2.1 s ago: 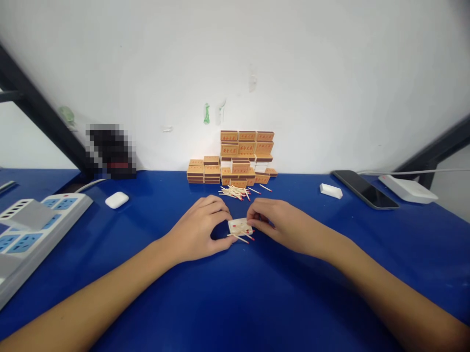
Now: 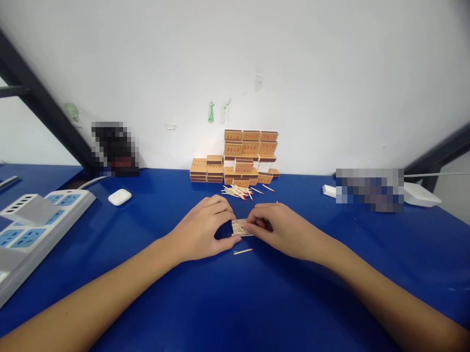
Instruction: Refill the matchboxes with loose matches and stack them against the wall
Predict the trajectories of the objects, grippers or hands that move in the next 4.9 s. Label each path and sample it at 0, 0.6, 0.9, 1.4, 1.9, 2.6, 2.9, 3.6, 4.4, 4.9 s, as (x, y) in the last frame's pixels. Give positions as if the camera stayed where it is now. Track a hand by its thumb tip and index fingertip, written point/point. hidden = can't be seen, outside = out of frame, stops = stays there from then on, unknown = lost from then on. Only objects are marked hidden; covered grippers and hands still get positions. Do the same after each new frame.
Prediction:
right hand: (246, 226)/(252, 233) (249, 230)/(251, 233) (253, 230)/(256, 235) (244, 229)/(249, 235) (242, 231)/(247, 236) (246, 232)/(249, 235) (243, 233)/(244, 237) (242, 229)/(242, 234) (250, 228)/(252, 230) (249, 227)/(253, 231)

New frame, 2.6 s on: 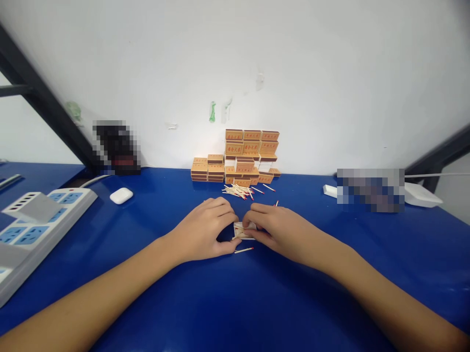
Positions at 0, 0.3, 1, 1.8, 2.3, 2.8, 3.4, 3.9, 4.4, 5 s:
white matchbox tray: (242, 230) (242, 230) (242, 229) (244, 228) (242, 229) (244, 231) (245, 229) (244, 223) (242, 223) (240, 219)
bunch of red-tipped matches: (242, 233) (242, 233) (242, 229) (243, 229) (242, 230) (244, 232) (245, 231) (244, 224) (242, 225) (240, 223)
left hand: (242, 239)/(239, 228) (242, 240)/(236, 230) (241, 237)/(235, 229) (241, 235)/(239, 224) (241, 236)/(239, 225) (242, 239)/(239, 229) (241, 238)/(239, 227) (238, 229)/(238, 218) (240, 229)/(238, 220) (237, 227)/(239, 215)
right hand: (246, 231)/(248, 233) (243, 232)/(244, 236) (242, 228)/(242, 233) (249, 227)/(252, 228) (249, 226)/(253, 229) (254, 225)/(254, 228) (257, 220)/(260, 226) (259, 224)/(255, 227) (239, 216)/(240, 222) (250, 243)/(252, 242)

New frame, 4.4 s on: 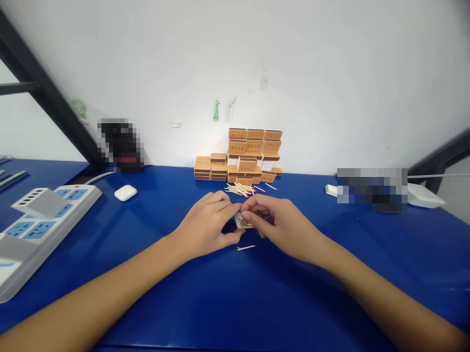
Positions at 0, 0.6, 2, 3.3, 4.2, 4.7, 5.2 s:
red-tipped match: hidden hidden (265, 207) (255, 214) (265, 221) (249, 218) hidden
left hand: (243, 227)/(241, 218) (240, 224)/(242, 212) (241, 229)/(243, 215) (243, 229)/(248, 212) (241, 227)/(248, 211) (241, 228)/(243, 213) (246, 232)/(248, 216)
right hand: (243, 213)/(243, 220) (253, 240)/(255, 240) (270, 206)/(272, 209) (262, 217)/(266, 225) (267, 216)/(267, 223) (256, 213)/(256, 218) (294, 207)/(294, 205)

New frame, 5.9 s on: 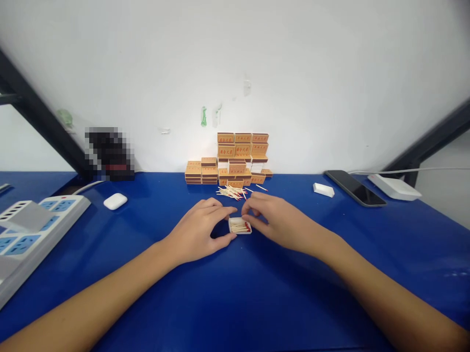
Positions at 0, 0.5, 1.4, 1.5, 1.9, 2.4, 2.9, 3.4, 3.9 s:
red-tipped match: (261, 187) (260, 189) (254, 192) (254, 192) (254, 194) hidden hidden hidden hidden
small bunch of red-tipped matches: hidden hidden hidden hidden hidden hidden (237, 193) (243, 192) (243, 203)
right hand: (247, 216)/(246, 220) (263, 190)/(264, 192) (258, 188)/(258, 192) (257, 187)/(258, 189) (257, 192)/(260, 196) (239, 219)/(240, 224) (240, 193)/(240, 194) (241, 189)/(245, 196) (239, 204)/(243, 211)

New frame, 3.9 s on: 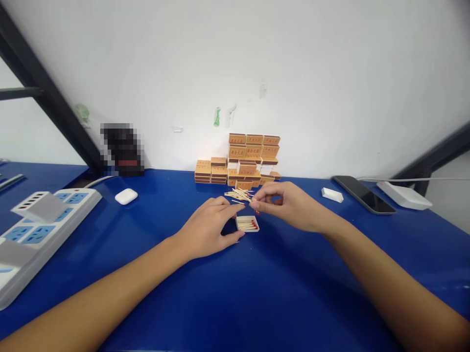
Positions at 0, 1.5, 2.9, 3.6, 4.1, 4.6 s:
small bunch of red-tipped matches: (254, 203) (248, 220) stops
right hand: (251, 204)/(254, 211) (252, 217)/(252, 222) (250, 221)/(250, 226) (251, 216)/(254, 223) (248, 218)/(249, 223) (249, 216)/(249, 222)

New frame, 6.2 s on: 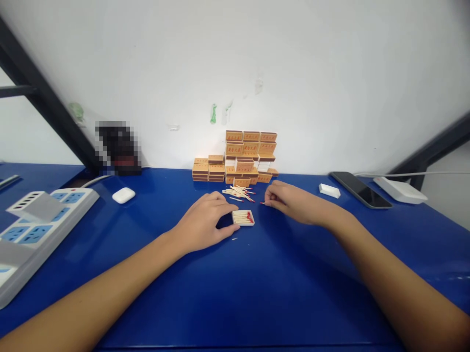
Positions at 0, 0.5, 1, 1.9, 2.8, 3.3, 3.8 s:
white matchbox tray: (243, 218) (243, 216) (243, 218) (242, 219) (247, 227) stops
small bunch of red-tipped matches: (243, 216) (243, 214) (243, 217) (242, 217) (247, 225) stops
red-tipped match: (264, 203) (257, 203) (247, 215) hidden hidden hidden hidden
red-tipped match: hidden hidden hidden hidden (237, 200) (240, 200) (245, 220)
left hand: (239, 227)/(241, 214) (240, 226)/(234, 215) (242, 229)/(234, 218) (241, 230)/(233, 220) (244, 236)/(238, 224) stops
right hand: (265, 200)/(268, 205) (255, 200)/(258, 205) (254, 213)/(252, 219) (248, 216)/(247, 222) (246, 200)/(248, 204) (245, 200)/(248, 204) (244, 221)/(244, 224)

